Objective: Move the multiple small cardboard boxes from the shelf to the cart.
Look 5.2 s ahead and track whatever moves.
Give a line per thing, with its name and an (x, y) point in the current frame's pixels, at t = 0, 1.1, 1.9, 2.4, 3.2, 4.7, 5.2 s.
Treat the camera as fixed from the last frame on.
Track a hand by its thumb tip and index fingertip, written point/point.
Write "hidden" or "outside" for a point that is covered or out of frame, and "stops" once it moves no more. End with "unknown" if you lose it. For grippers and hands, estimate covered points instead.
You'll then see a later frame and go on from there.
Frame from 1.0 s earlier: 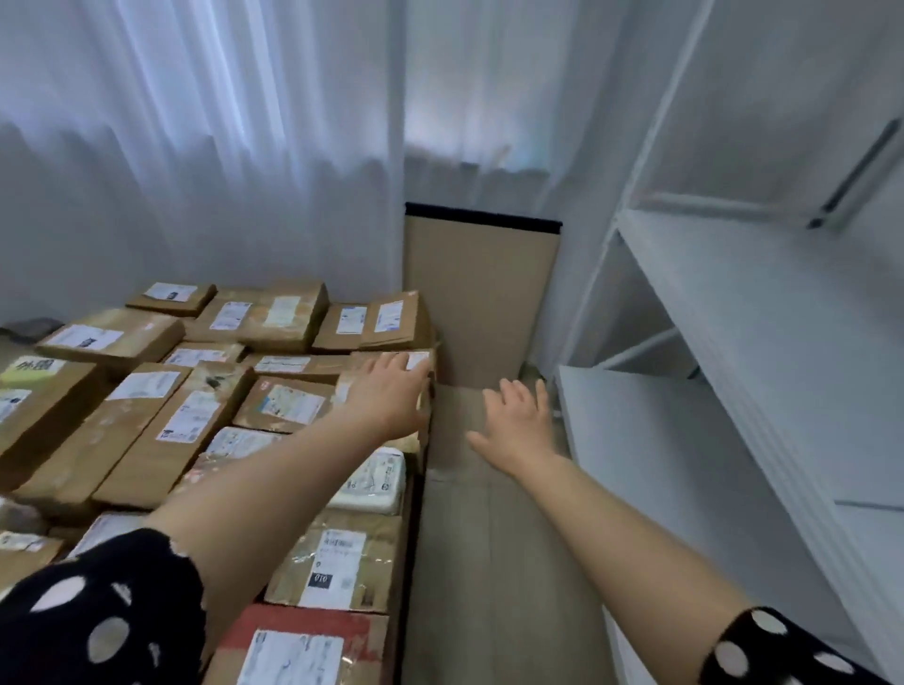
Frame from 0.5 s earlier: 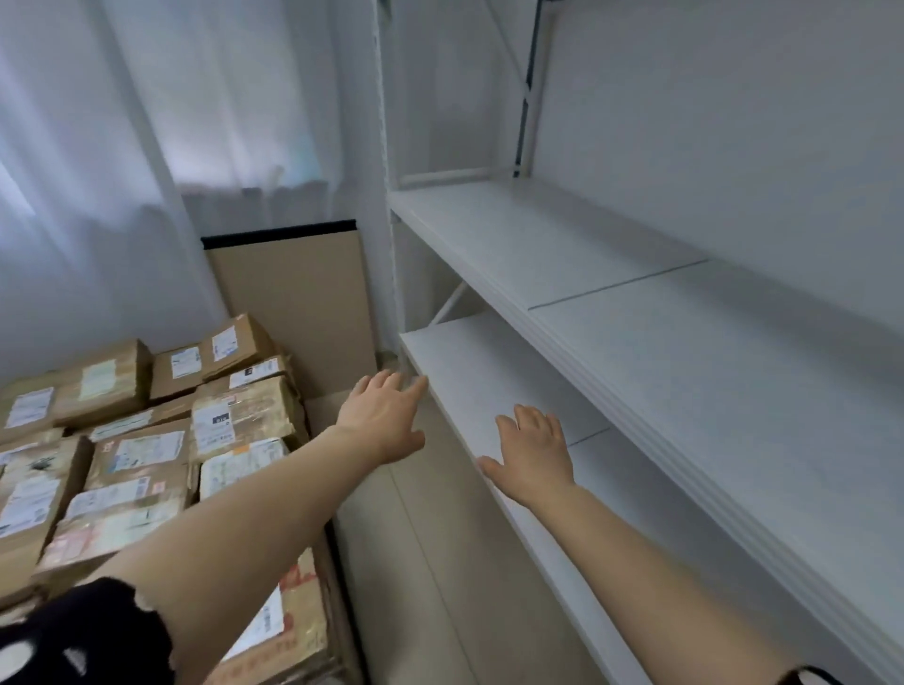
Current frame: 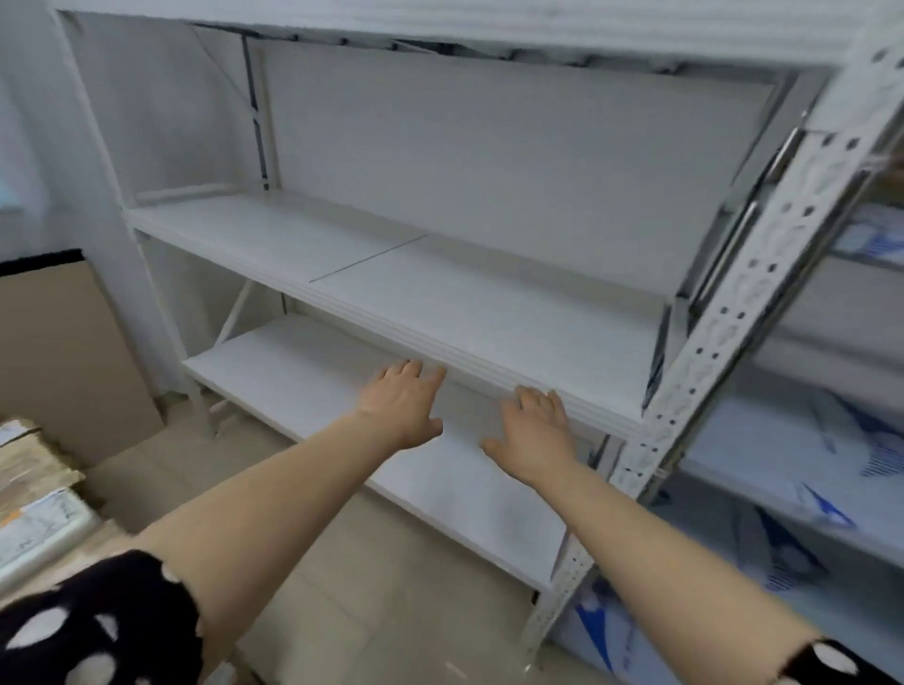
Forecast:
left hand: (443, 416)/(443, 357) outside outside outside outside unknown
right hand: (479, 429)/(500, 393) outside outside outside outside unknown

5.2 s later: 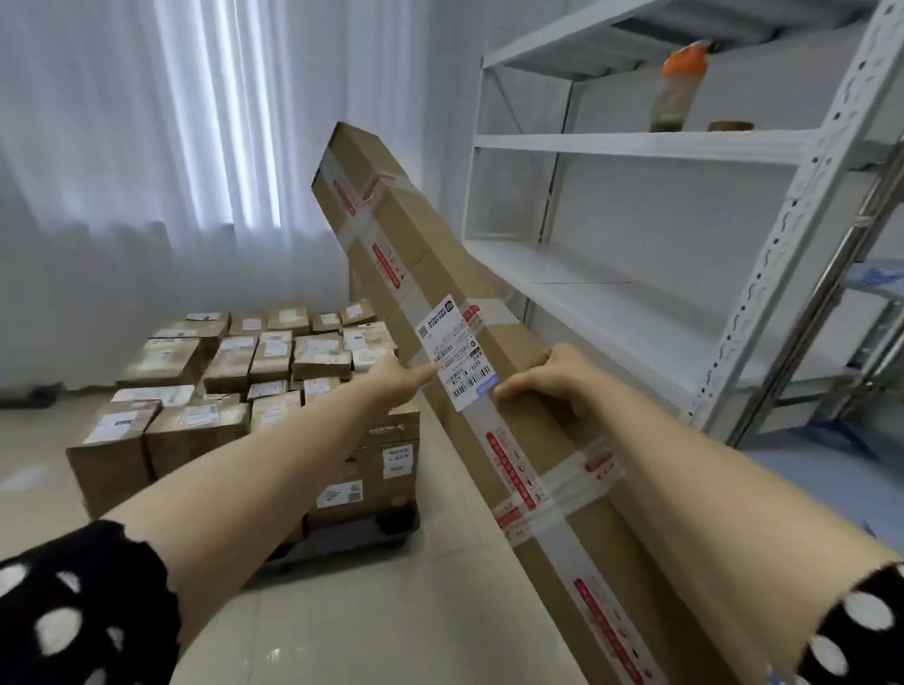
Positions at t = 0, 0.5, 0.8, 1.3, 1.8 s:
long taped cardboard box: (466, 360) (387, 322) (372, 297) (293, 293) (249, 304)
left hand: (436, 365)/(412, 374) (377, 325)/(372, 349) (362, 296)/(361, 317) (283, 292)/(280, 307) (238, 300)/(238, 312)
right hand: (493, 396)/(519, 380) (400, 328)/(416, 335) (384, 298)/(393, 307) (307, 297)/(314, 312) (266, 318)/(270, 324)

